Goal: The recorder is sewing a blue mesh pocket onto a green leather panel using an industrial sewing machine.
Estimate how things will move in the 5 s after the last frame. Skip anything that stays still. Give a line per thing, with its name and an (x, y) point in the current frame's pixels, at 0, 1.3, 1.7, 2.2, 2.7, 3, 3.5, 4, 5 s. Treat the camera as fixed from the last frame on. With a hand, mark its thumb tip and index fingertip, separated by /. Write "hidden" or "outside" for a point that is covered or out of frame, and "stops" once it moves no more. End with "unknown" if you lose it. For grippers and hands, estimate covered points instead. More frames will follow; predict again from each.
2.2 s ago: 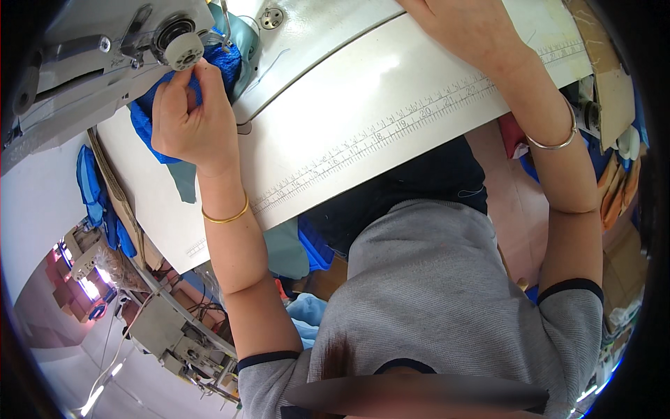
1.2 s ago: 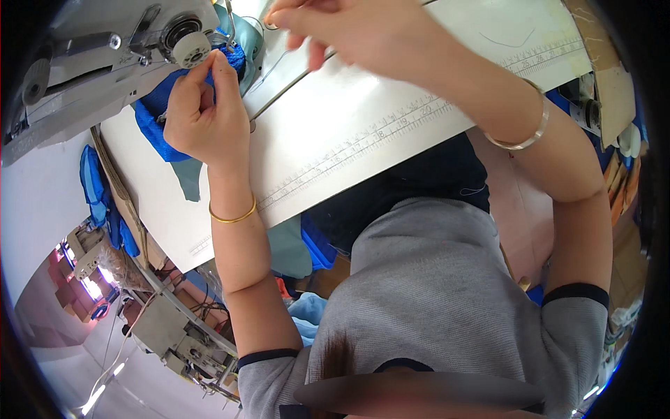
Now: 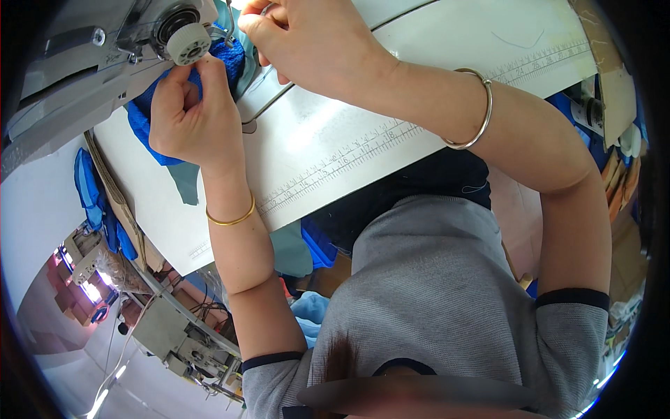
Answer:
left hand: (201, 50)/(194, 52) (206, 42)/(200, 39) (197, 62)/(191, 56) (324, 137)/(323, 123) (236, 55)/(233, 55) (243, 37)/(245, 40) (239, 33)/(235, 32) (239, 34)/(234, 33) (241, 33)/(234, 27)
right hand: (255, 14)/(263, 16) (216, 44)/(238, 47) (239, 50)/(259, 53) (336, 123)/(342, 123) (272, 13)/outside (279, 17)/(295, 1) (284, 11)/(285, 8) (278, 16)/(271, 12) (269, 21)/(266, 15)

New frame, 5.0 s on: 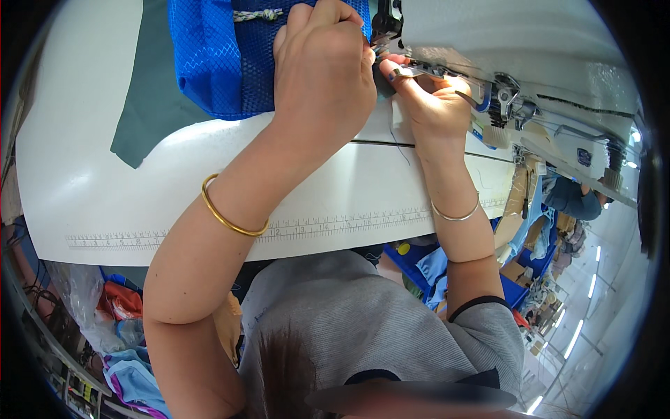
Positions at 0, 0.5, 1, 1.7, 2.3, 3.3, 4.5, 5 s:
left hand: (360, 52)/(364, 42) (361, 50)/(361, 44) (363, 50)/(357, 47) (361, 49)/(358, 46) (363, 47)/(363, 43) (357, 50)/(353, 47) (357, 49)/(346, 47) (357, 48)/(348, 44)

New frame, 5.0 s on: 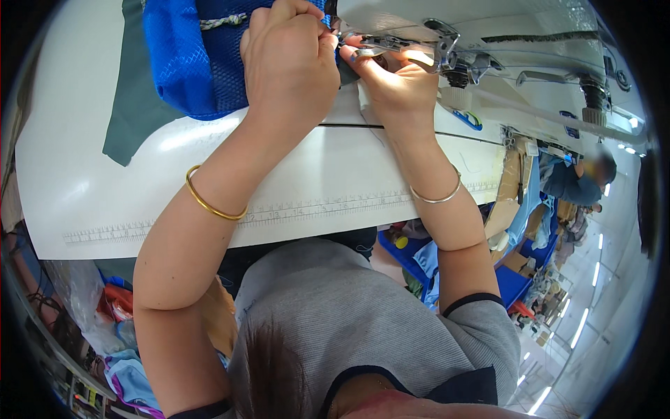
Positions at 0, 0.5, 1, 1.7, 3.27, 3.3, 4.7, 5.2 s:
blue mesh pocket: (213, 57) (213, 57) (213, 57) (213, 57) (213, 57) (213, 57) (215, 18) (217, 19)
green leather panel: (136, 107) (136, 107) (136, 107) (136, 107) (136, 107) (136, 107) (137, 88) (136, 89)
left hand: (326, 38)/(317, 35) (326, 37)/(321, 36) (329, 38)/(321, 35) (330, 38)/(321, 35) (327, 38)/(316, 35) (328, 38)/(317, 36) (303, 71)/(320, 54) (294, 80)/(322, 62)
right hand: (345, 58)/(346, 51) (345, 53)/(346, 47) (344, 52)/(342, 47) (345, 52)/(345, 48) (347, 52)/(348, 47) (346, 52)/(347, 47) (357, 87)/(354, 80) (346, 109)/(345, 93)

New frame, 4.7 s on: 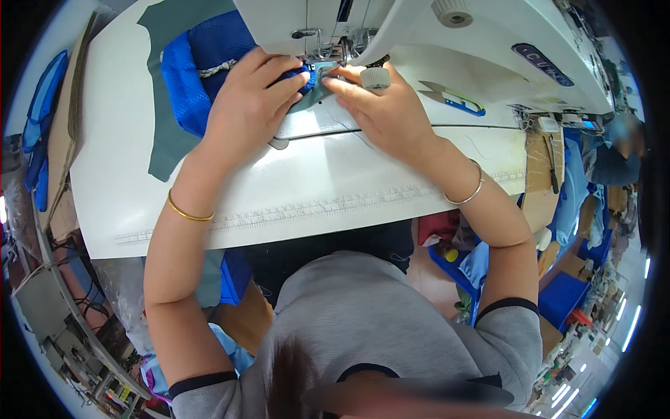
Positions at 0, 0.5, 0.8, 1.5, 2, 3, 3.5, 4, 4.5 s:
blue mesh pocket: (211, 69) (212, 72) (210, 73) (216, 67) (215, 64) (207, 68) (203, 70) (202, 75) (190, 75)
green leather panel: (170, 126) (169, 127) (167, 133) (169, 128) (167, 126) (168, 122) (166, 124) (168, 134) (155, 63)
left hand: (294, 95)/(303, 78) (288, 104)/(305, 85) (287, 107)/(304, 85) (289, 101)/(304, 84) (289, 95)/(294, 84) (296, 93)/(297, 84) (297, 87)/(298, 78) (297, 85)/(299, 76) (291, 77)/(285, 68)
right hand: (343, 99)/(339, 94) (339, 120)/(334, 106) (338, 123)/(335, 107) (338, 122)/(329, 101) (338, 114)/(330, 93) (333, 126)/(329, 103) (336, 114)/(329, 91) (338, 109)/(336, 88) (338, 108)/(349, 92)

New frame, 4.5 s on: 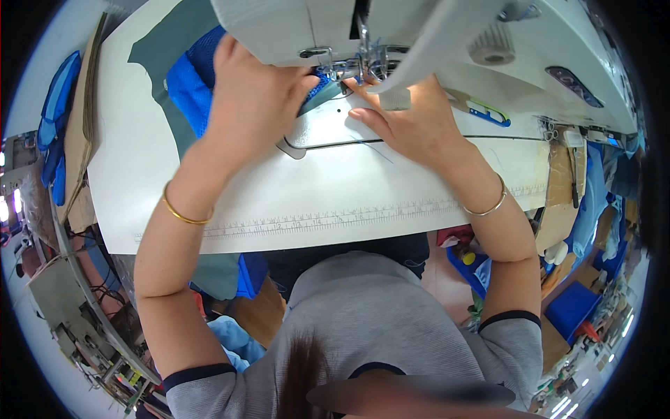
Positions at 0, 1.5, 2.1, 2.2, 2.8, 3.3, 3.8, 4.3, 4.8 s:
blue mesh pocket: (203, 80) (294, 165) (306, 163) (310, 161) (282, 141) (290, 142) (284, 146) (278, 148) (277, 140)
green leather panel: (165, 68) (181, 140) (183, 161) (182, 164) (187, 146) (183, 146) (179, 146) (181, 149) (179, 143)
left hand: (307, 83)/(302, 73) (300, 117)/(322, 96) (306, 113)/(326, 91) (305, 113)/(324, 91) (323, 198)/(323, 167) (310, 184)/(315, 154) (314, 155)/(328, 119) (321, 156)/(333, 117) (323, 137)/(328, 100)
right hand: (357, 115)/(369, 98) (325, 146)/(343, 152) (351, 163)/(353, 130) (352, 162)/(352, 129) (356, 154)/(357, 137) (328, 147)/(338, 166) (331, 163)/(353, 181) (344, 205)/(344, 164) (356, 179)/(354, 140)

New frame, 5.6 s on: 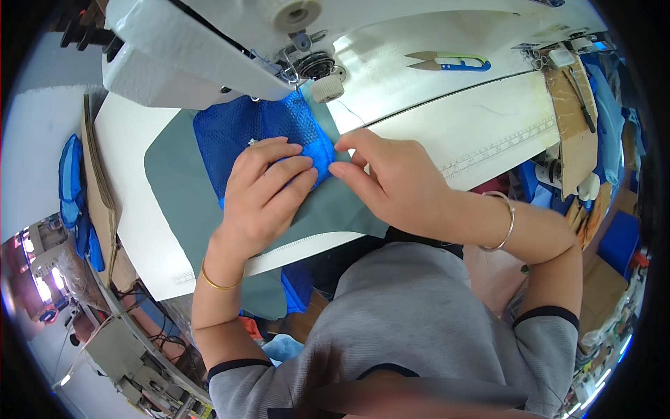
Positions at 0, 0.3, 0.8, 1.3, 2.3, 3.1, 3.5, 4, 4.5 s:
blue mesh pocket: (264, 141) (259, 142) (258, 143) (253, 139) (258, 140) (225, 114) (221, 116) (220, 106) (214, 123)
green leather panel: (186, 183) (184, 184) (183, 182) (181, 180) (188, 185) (179, 168) (178, 166) (180, 172) (175, 164)
left hand: (306, 186)/(310, 171) (307, 192)/(311, 175) (305, 191)/(308, 171) (317, 190)/(314, 152) (325, 184)/(330, 150) (303, 137)/(302, 108) (300, 132)/(297, 111) (295, 123)/(291, 108) (286, 132)/(289, 113)
right hand: (338, 177)/(351, 163) (321, 163)/(336, 161) (312, 162)/(321, 181) (315, 156)/(325, 184) (356, 196)/(344, 172) (345, 145)/(326, 128) (338, 138)/(322, 121) (336, 128)/(319, 108) (342, 139)/(328, 116)

